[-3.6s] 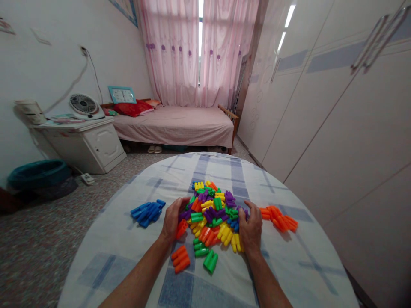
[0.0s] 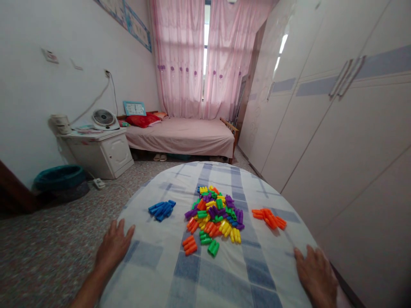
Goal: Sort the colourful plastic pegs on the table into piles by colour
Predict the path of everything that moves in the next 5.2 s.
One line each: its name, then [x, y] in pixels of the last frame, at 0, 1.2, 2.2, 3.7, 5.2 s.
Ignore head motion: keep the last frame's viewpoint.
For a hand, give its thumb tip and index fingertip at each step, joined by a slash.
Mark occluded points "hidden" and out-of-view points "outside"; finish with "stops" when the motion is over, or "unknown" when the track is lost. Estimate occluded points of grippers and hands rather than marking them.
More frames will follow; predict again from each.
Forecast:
left hand: [131, 226]/[123, 219] [193, 200]/[195, 198] [196, 202]/[198, 201] [195, 200]/[197, 199] [200, 204]/[205, 202]
right hand: [300, 248]/[309, 245] [231, 211]/[232, 205] [231, 211]/[232, 207] [240, 207]/[240, 205] [217, 218]/[213, 207]

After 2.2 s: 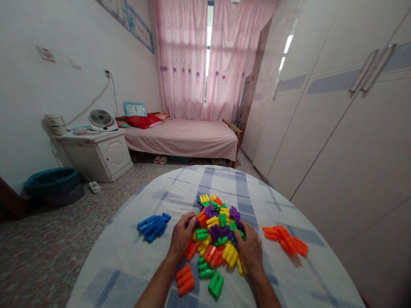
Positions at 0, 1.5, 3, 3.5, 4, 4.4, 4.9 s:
purple peg block: hidden hidden hidden hidden [236, 229] [228, 229] [229, 247]
left hand: [195, 218]/[198, 216] [194, 216]/[196, 214] [199, 223]/[205, 220] [206, 225]/[206, 222] [209, 227]/[208, 226] [204, 223]/[206, 222] [197, 219]/[197, 211]
right hand: [237, 230]/[238, 223] [249, 225]/[248, 222] [221, 239]/[215, 224] [227, 241]/[226, 221] [230, 227]/[231, 217] [226, 230]/[226, 218] [239, 225]/[238, 217]

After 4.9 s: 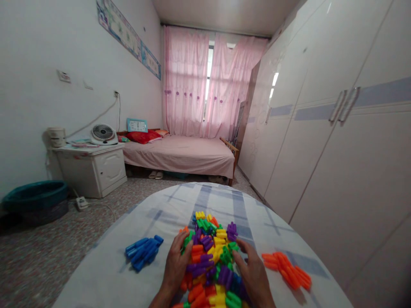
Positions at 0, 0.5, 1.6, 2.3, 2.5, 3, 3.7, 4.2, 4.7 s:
purple peg block: [225, 277] [225, 277] [225, 277] [250, 304] [249, 298] [248, 274] stops
right hand: [236, 250]/[235, 241] [237, 256]/[240, 247] [245, 257]/[246, 251] [244, 291]/[242, 270] [242, 286]/[240, 270] [248, 262]/[246, 250] [241, 245]/[240, 234] [235, 239]/[232, 229] [239, 236]/[237, 234]

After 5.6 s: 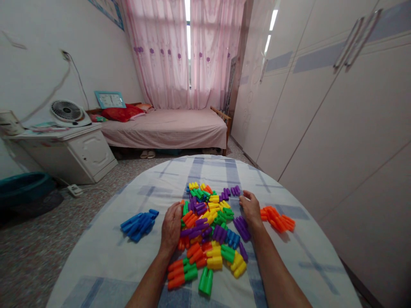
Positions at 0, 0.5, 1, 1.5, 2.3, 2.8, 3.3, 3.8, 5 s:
purple peg block: [242, 228] [242, 228] [242, 228] [242, 227] [239, 204] [237, 204] [242, 201] stops

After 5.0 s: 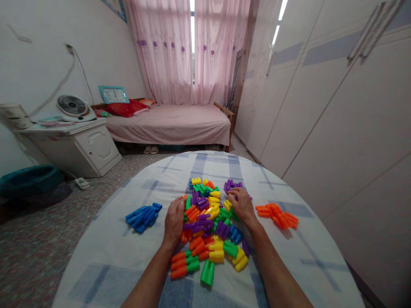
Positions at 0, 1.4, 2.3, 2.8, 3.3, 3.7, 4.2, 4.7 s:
purple peg block: hidden [203, 204] [203, 204] [222, 197] [237, 194] stops
purple peg block: hidden hidden hidden [201, 206] [201, 206] [201, 206] [203, 205] [214, 197]
right hand: [230, 195]/[227, 194] [224, 203]/[221, 202] [219, 207]/[219, 199] [231, 201]/[227, 192] [246, 193]/[245, 186] [220, 199]/[215, 194] [206, 209]/[205, 203] [219, 200]/[215, 196]

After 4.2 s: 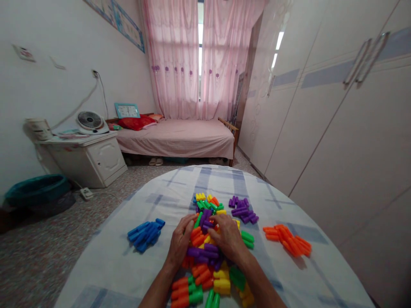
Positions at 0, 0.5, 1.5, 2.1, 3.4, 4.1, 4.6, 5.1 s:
purple peg block: [207, 223] [219, 215] [246, 227] [246, 227] [246, 227] [245, 223] [246, 217] [251, 215]
purple peg block: [205, 215] [205, 215] [205, 215] [209, 229] [242, 207] [246, 205] stops
left hand: [192, 220]/[198, 216] [190, 219]/[197, 217] [191, 221]/[200, 221] stops
right hand: [210, 228]/[209, 220] [223, 218]/[220, 214] [220, 219]/[214, 209] [213, 227]/[208, 222] [248, 208]/[247, 203] [243, 228]/[242, 221] [250, 210]/[254, 203] [231, 221]/[227, 217]

